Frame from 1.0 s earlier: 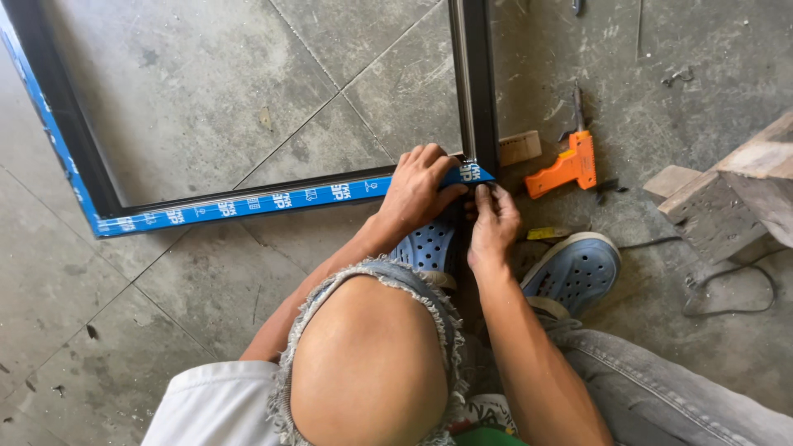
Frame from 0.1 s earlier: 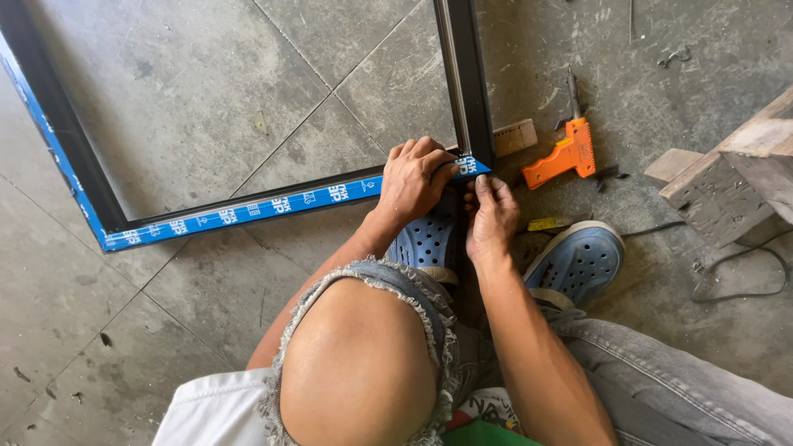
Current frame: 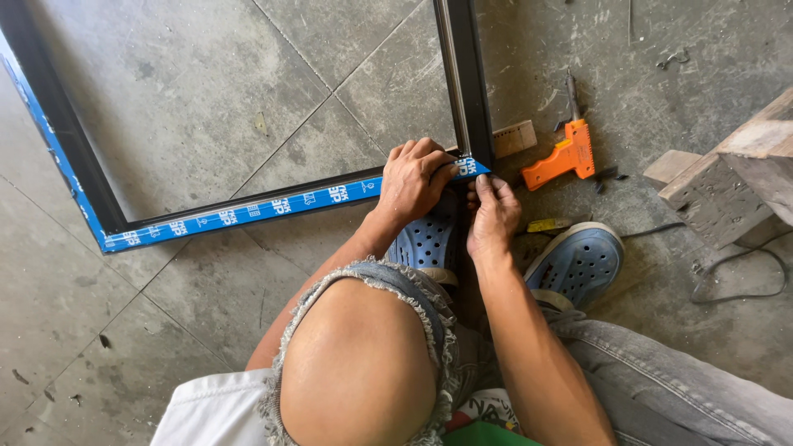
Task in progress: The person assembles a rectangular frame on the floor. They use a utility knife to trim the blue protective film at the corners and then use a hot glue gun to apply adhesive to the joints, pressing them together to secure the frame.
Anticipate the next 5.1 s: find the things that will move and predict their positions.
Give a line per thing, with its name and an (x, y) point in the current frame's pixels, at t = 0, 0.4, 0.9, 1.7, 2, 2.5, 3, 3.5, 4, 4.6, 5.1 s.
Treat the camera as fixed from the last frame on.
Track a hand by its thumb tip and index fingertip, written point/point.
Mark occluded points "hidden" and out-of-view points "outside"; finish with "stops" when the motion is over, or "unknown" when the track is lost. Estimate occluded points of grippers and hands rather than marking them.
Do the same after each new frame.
black rectangular frame with blue film: (260, 87) (262, 87) (261, 89) (257, 82) (261, 85) (261, 82) (257, 88) (253, 82) (242, 92) (223, 81) (301, 87)
thin flat wooden strip: (502, 140) (502, 140) (502, 140) (502, 140) (502, 140) (502, 140) (502, 140) (502, 140) (502, 140) (478, 144) (428, 150)
left hand: (457, 169)/(452, 164) (457, 169)/(452, 165) (459, 169)/(452, 165) (459, 169)/(451, 166) (463, 168)/(451, 168) (463, 170)/(453, 168) (463, 172)/(449, 172) (464, 173)/(451, 172) (331, 205)/(286, 219) (298, 177)/(259, 188) (250, 136)/(226, 147)
right hand: (479, 176)/(480, 179) (494, 157)/(497, 157) (496, 155)/(494, 155) (479, 176)/(476, 179) (473, 177)/(468, 181) (496, 168)/(497, 159) (494, 167)/(491, 166) (491, 160)/(489, 162) (460, 137)/(481, 119) (511, 138)/(527, 122) (485, 90)/(488, 87)

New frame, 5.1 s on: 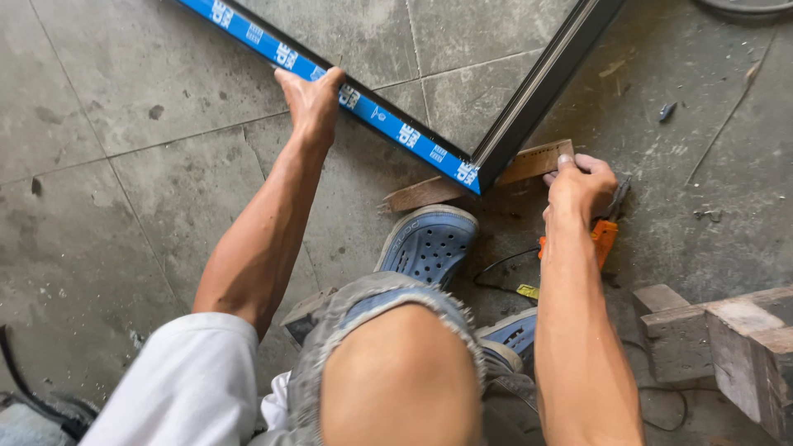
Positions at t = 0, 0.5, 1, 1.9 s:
black rectangular frame with blue film: (409, 56) (431, 96) (452, 136) (449, 130)
thin flat wooden strip: (483, 177) (472, 153) stops
right hand: (567, 156)/(571, 154) (557, 168)/(561, 169) (485, 164)/(495, 171) (482, 190)/(478, 201)

